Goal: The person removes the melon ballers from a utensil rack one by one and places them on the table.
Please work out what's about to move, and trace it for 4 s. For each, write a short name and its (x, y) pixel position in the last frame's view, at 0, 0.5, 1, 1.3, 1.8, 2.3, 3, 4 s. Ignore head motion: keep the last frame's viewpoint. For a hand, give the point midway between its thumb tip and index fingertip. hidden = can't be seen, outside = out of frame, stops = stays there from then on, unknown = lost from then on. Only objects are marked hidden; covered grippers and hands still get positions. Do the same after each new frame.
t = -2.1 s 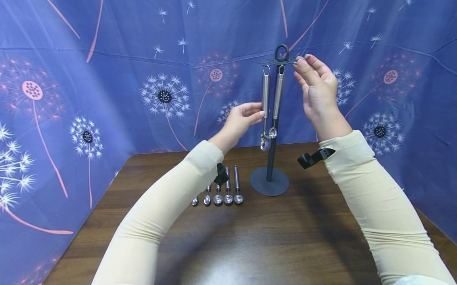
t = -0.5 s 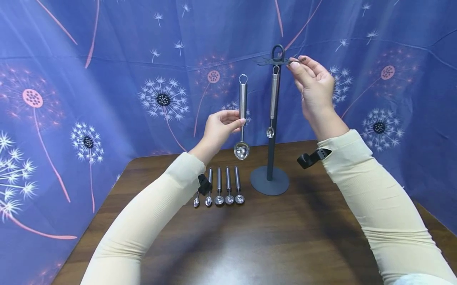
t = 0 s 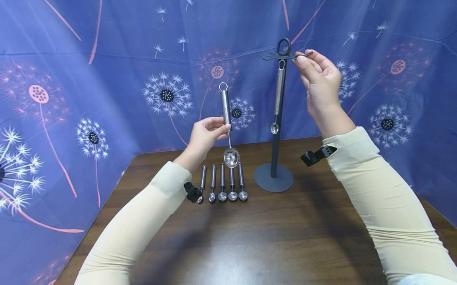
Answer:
large steel melon baller: (228, 123) (202, 148) (185, 165) (185, 171) (189, 181) (192, 185) (191, 185) (192, 180)
left hand: (232, 123) (208, 142) (195, 157) (192, 165) (193, 177) (194, 180) (193, 181) (189, 173)

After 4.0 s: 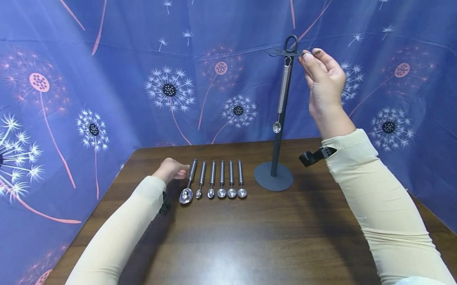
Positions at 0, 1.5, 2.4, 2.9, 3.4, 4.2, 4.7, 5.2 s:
small steel melon baller: (283, 94) (283, 94) (283, 95) (283, 97) (281, 94) (263, 96) (220, 110) (210, 120)
left hand: (189, 169) (265, 118) (289, 100) (289, 102) (287, 101) (267, 103) (226, 116) (215, 125)

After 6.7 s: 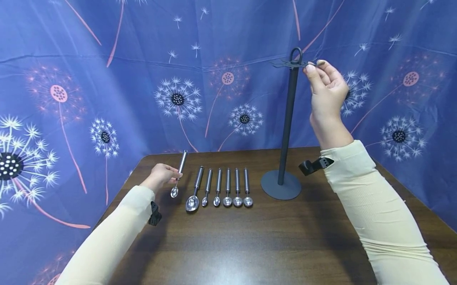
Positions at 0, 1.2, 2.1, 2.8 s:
small steel melon baller: (180, 173) (184, 186) stops
left hand: (183, 175) (186, 189) stops

